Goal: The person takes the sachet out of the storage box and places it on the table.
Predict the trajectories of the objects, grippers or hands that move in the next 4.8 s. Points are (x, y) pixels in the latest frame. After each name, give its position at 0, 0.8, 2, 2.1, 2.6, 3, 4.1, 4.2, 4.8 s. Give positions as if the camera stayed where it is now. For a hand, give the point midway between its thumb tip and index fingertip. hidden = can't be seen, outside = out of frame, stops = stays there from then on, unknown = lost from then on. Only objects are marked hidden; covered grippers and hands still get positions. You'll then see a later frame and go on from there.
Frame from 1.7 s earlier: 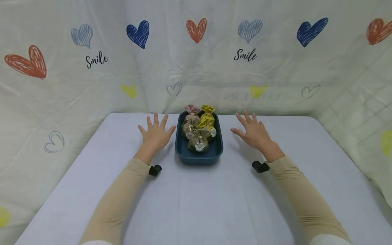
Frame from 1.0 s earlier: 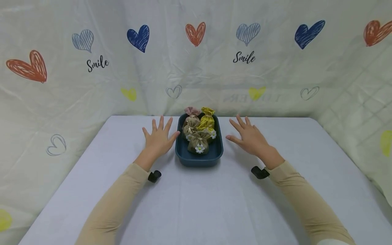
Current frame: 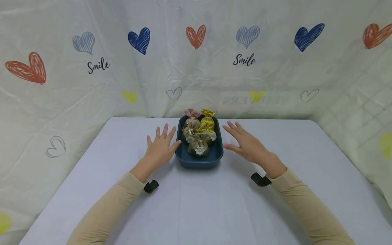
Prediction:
tan sachet with white flower: (199, 145) (199, 145) (199, 145) (199, 145) (198, 145) (199, 145) (201, 143) (202, 143) (205, 139)
right hand: (228, 136) (221, 133) (210, 134) (210, 135) (210, 137) (211, 137) (210, 132) (211, 131) (216, 125)

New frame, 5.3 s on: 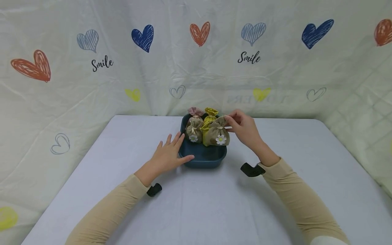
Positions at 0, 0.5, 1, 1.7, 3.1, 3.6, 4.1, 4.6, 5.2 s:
tan sachet with white flower: (217, 134) (233, 130) (247, 130) (267, 131) (284, 135) stops
right hand: (231, 119) (248, 115) (262, 114) (283, 114) (302, 121) (302, 121) (303, 122) (309, 123) (319, 120)

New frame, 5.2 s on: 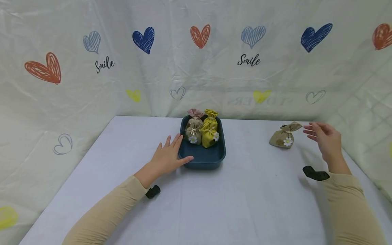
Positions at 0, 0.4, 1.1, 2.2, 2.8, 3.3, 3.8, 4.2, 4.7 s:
right hand: (317, 123) (309, 120) (288, 117) (246, 127) (232, 126) (226, 124) (222, 124) (220, 124) (219, 125)

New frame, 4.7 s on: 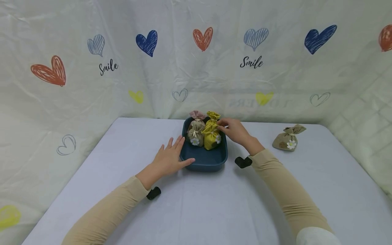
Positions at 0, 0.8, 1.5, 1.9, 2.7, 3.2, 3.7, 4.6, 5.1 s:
yellow sachet with white flower: (211, 137) (212, 135) (214, 131) (218, 129) (229, 131) (235, 132) (243, 135) (260, 135) (276, 138)
right hand: (222, 127) (222, 122) (225, 116) (230, 115) (241, 116) (249, 118) (257, 120) (278, 119) (296, 123)

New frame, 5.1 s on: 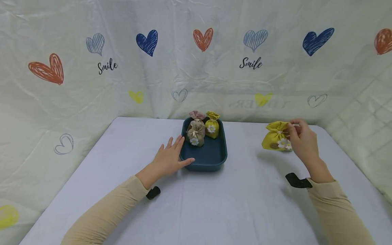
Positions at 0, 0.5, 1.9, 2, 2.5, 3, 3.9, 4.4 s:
yellow sachet with white flower: (275, 139) (286, 141) (320, 144) (320, 143) (314, 146) stops
right hand: (295, 124) (308, 127) (344, 130) (343, 129) (335, 132) (333, 133) (338, 134) (347, 129)

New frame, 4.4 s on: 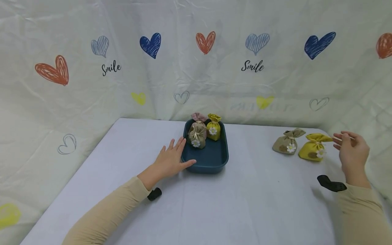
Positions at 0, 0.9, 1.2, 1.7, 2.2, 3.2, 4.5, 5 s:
right hand: (349, 132) (334, 124) (320, 125) (298, 126) (272, 131) (231, 140) (209, 139) (208, 137)

